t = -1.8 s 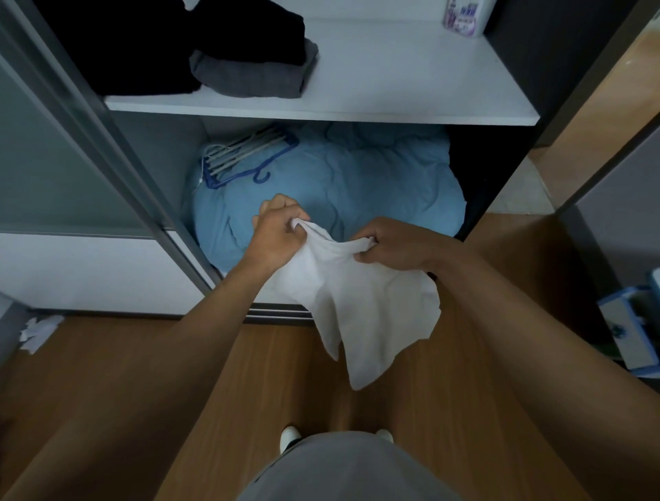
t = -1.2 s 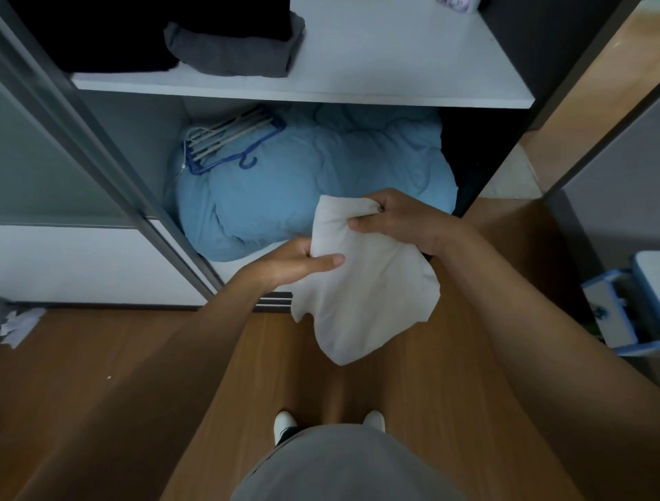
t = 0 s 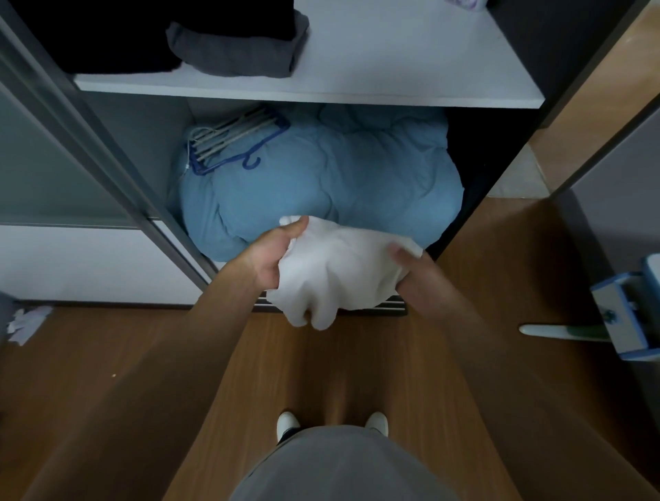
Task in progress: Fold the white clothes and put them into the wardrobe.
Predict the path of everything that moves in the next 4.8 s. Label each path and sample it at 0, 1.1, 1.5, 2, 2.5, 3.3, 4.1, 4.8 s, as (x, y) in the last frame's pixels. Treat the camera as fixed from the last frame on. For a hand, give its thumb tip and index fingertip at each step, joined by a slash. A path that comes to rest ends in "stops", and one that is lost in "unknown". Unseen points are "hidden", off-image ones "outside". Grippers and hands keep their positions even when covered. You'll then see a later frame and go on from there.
white cloth: (340, 267) (349, 283) (356, 283) (333, 282) (345, 293) (320, 284) (353, 292) (333, 247)
left hand: (310, 221)/(321, 235) (331, 259)/(343, 249) (318, 239)/(325, 236) (306, 245)/(323, 231) (304, 258)/(316, 245) (285, 201)/(297, 209) (321, 240)/(317, 239) (285, 240)/(295, 223)
right hand: (387, 237)/(369, 236) (377, 252)/(373, 250) (390, 244)/(391, 239) (371, 279)/(378, 258) (379, 261)/(396, 259) (363, 267)/(368, 254) (405, 253)/(400, 259) (379, 217)/(378, 223)

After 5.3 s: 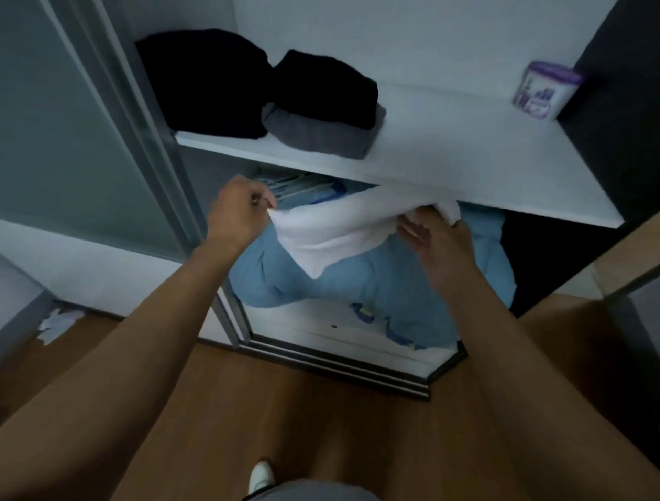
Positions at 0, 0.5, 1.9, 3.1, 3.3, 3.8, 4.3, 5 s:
white cloth: (345, 225) (295, 129) (316, 80) (324, 69) (331, 50) (344, 24) (335, 73) (348, 81)
stack of folded black and gray clothes: (324, 103) (324, 103) (324, 103) (324, 103) (324, 103) (324, 103) (324, 103) (349, 141)
left hand: (259, 203)/(274, 205) (247, 173)/(285, 226) (251, 50)/(258, 41) (249, 102)/(233, 62) (276, 42)/(276, 61) outside (298, 45)/(288, 35) (245, 79)/(237, 50)
right hand: (412, 210)/(412, 203) (294, 62)/(293, 58) (305, 66)/(316, 57) (319, 64)/(325, 54) (334, 46)/(341, 49) (337, 42)/(346, 44) (336, 89)/(316, 61) (292, 73)/(309, 57)

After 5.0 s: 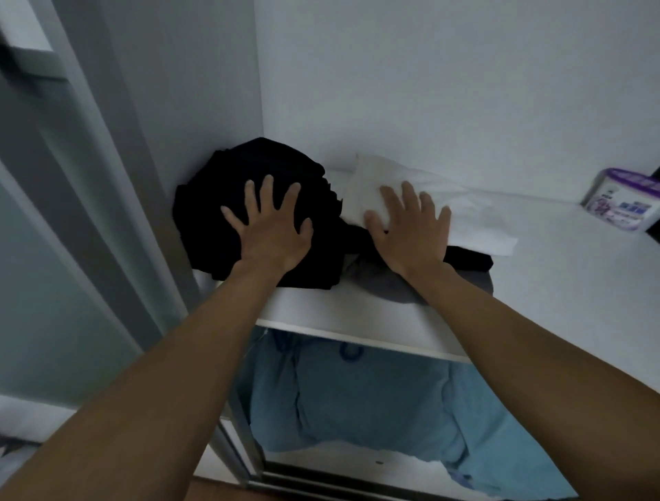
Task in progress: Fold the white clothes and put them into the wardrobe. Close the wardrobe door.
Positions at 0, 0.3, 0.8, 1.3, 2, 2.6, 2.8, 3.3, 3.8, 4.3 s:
white cloth: (423, 205) (419, 178) (414, 161) (417, 155) (417, 155) (417, 155) hidden hidden hidden hidden
bulky folded black clothes: (258, 212) (286, 181) (295, 167) (285, 182) (285, 182) hidden hidden hidden hidden hidden
stack of folded black and gray clothes: (418, 267) (413, 229) (400, 214) (416, 200) (416, 200) (416, 200) hidden hidden hidden hidden
sliding wardrobe door with frosted glass: (98, 212) (98, 212) (98, 212) (98, 212) (109, 288) (394, 413) (540, 447) outside outside outside
left hand: (306, 219)/(294, 183) (319, 187)/(309, 157) (321, 179)/(309, 151) (265, 268)/(275, 268) (213, 329)/(204, 329) (454, 339)/(422, 352) (574, 360)/(534, 370) (653, 372)/outside outside outside
right hand: (373, 214)/(387, 189) (378, 183)/(390, 167) (378, 169)/(385, 150) (353, 204)/(340, 194) (175, 243)/(176, 225) (487, 272)/(472, 270) (635, 292)/(600, 277) outside outside outside

